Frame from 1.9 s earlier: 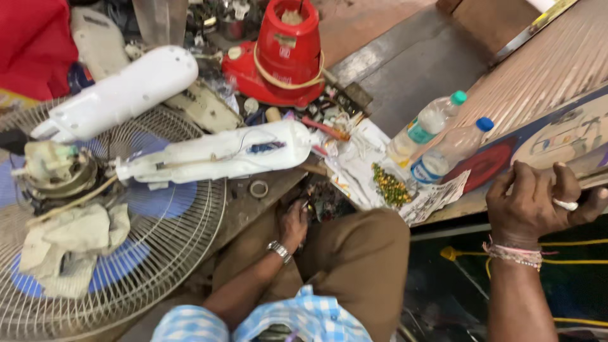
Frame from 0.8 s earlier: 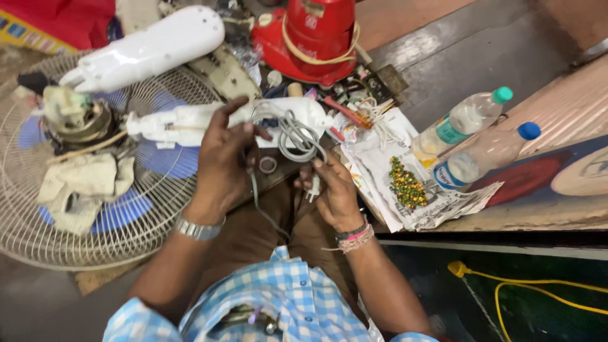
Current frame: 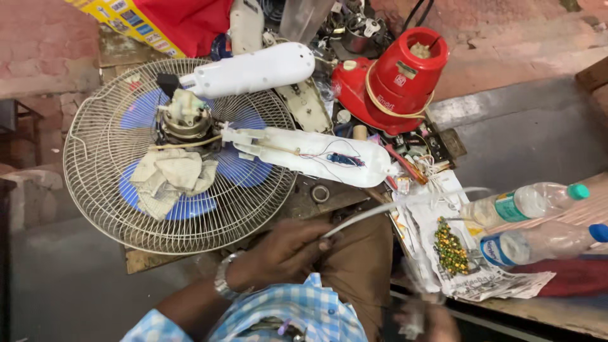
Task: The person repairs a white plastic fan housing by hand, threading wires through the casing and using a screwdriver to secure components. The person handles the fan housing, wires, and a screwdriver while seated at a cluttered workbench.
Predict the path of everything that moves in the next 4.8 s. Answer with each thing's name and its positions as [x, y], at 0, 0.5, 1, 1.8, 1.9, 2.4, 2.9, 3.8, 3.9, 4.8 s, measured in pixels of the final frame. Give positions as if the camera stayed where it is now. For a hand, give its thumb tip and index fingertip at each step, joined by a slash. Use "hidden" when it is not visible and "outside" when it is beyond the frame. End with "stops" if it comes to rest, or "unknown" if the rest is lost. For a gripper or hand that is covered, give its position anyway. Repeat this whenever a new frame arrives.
white power cord with plug: [371, 213] [346, 260] [382, 241] [363, 210] [363, 210] [367, 232] stops
left hand: [324, 249]/[322, 250] [340, 273]/[345, 261] [341, 256]/[345, 249] [308, 222]/[306, 221] [307, 227]/[300, 224] [336, 231]/[354, 207] [338, 195]/[343, 189] [341, 195]/[346, 190] [343, 201]/[347, 195] [346, 211]/[349, 198]
right hand: [420, 286]/[400, 293] [358, 273]/[360, 250] [421, 262]/[433, 241] [429, 267]/[446, 247] [417, 271]/[453, 246] [369, 250]/[370, 256] [365, 241]/[357, 238] [369, 242]/[366, 232] [368, 241]/[365, 232] [367, 236]/[365, 227]

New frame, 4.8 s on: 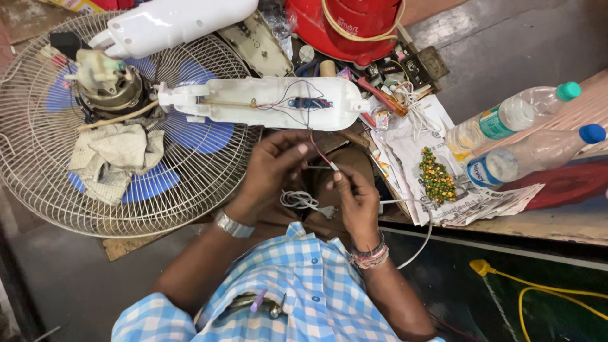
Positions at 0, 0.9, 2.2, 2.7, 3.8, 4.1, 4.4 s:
white power cord with plug: [334, 169] [334, 172] [317, 181] [314, 182] [313, 178] [319, 183] [331, 183]
short blue and black wire scraps: hidden [281, 115] [270, 105] [278, 124] hidden hidden hidden
left hand: [306, 152]/[310, 138] [298, 138]/[298, 134] [286, 124]/[287, 125] [293, 145]/[293, 137] [282, 159]/[279, 148] [280, 181]/[284, 172] [286, 180]/[292, 177]
right hand: [336, 175]/[333, 166] [337, 178]/[331, 172] [318, 191]/[312, 187] [316, 190]/[310, 186] [318, 185]/[317, 177] [325, 191]/[325, 182] [337, 190]/[335, 182]

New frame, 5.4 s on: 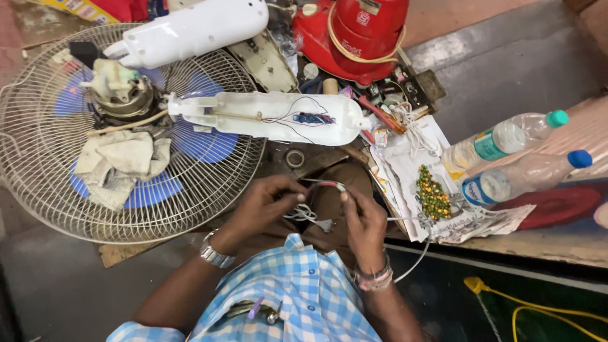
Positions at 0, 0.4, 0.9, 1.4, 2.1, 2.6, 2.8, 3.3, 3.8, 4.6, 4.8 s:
white power cord with plug: [340, 188] [320, 207] [317, 205] [332, 197] [310, 202] [307, 210] [340, 248] [331, 207] [325, 209] [338, 226] [327, 232]
short blue and black wire scraps: hidden hidden hidden hidden hidden hidden [257, 163] [309, 147] [287, 142] [115, 93] [124, 54]
left hand: [299, 196]/[303, 192] [285, 175]/[285, 166] [284, 185]/[287, 186] [305, 224]/[308, 219] [282, 169]/[283, 166] [283, 170]/[281, 160] [249, 141]/[247, 136] [274, 164]/[278, 154] [301, 151]/[305, 156] [152, 88]/[163, 93] [193, 52]/[191, 35]
right hand: [336, 203]/[336, 194] [323, 216]/[322, 207] [320, 212]/[319, 204] [332, 202]/[327, 198] [314, 210]/[309, 203] [308, 220]/[299, 220] [290, 248]/[286, 252] [333, 217]/[322, 217] [326, 217]/[317, 217] [339, 237]/[327, 236] [330, 242]/[319, 242]

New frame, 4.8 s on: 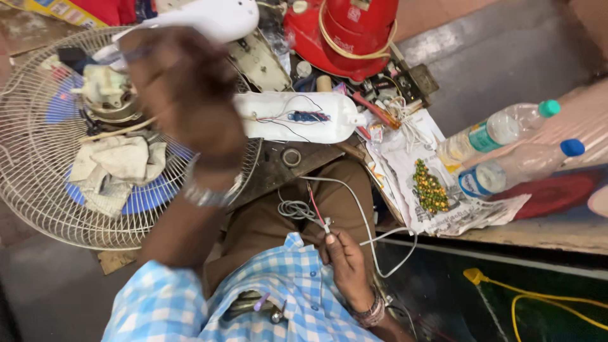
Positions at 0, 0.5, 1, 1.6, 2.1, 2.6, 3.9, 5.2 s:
white power cord with plug: [327, 228] [338, 219] [337, 201] [331, 221] [372, 218] [409, 269] [411, 272] [321, 164]
left hand: [185, 52]/[183, 34] [316, 80]/[311, 63] [334, 187]/[339, 182] [281, 156]/[286, 169] [275, 169]/[276, 172] [288, 190]/[289, 181] [280, 185]/[287, 174] [298, 150]/[304, 141]
right hand: [330, 238]/[319, 239] [341, 226]/[331, 231] [339, 211]/[329, 213] [342, 244]/[341, 245] [442, 262]/[443, 259] [560, 237]/[559, 232] [577, 235]/[570, 226] [325, 172]/[336, 153]

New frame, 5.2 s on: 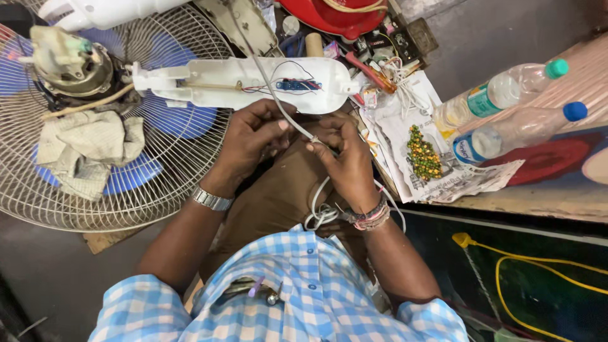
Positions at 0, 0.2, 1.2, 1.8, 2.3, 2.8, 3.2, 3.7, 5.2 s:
white power cord with plug: [310, 137] [324, 144] [329, 147] [360, 156] [371, 158] [373, 159] [364, 159] [372, 159] [366, 152]
white plastic housing cover: [109, 7] [109, 7] outside [212, 1] [218, 11] [212, 18] [208, 12] [207, 17] [239, 66]
left hand: [285, 123]/[291, 112] [274, 99]/[274, 80] outside [241, 54]/outside [243, 63]/outside [242, 68]/outside [237, 60]/outside [231, 49]/[266, 0] [254, 105]/[275, 38]
right hand: [314, 145]/[326, 124] [321, 148]/[324, 133] [334, 156]/[335, 150] [369, 167]/[360, 176] [379, 167]/[370, 176] [382, 166]/[373, 177] [374, 168]/[366, 178] [379, 165]/[373, 176] [372, 158]/[366, 161]

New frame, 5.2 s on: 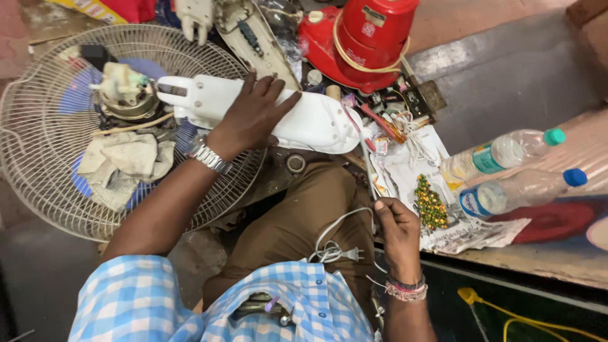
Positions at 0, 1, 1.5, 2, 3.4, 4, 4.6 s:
white power cord with plug: [372, 198] [383, 221] [389, 212] [387, 211] [393, 213] [395, 214] [387, 205]
left hand: [274, 144]/[299, 90] [281, 118]/[285, 122] [284, 141]/[313, 98] [283, 144]/[317, 98] [285, 130]/[319, 98] [285, 130]/[321, 97] [297, 133]/[332, 105]
right hand: [378, 204]/[372, 207] [394, 239]/[389, 238] [398, 224]/[395, 223] [395, 223]/[394, 220] [402, 223]/[394, 230] [402, 223]/[394, 229] [391, 211]/[389, 216]

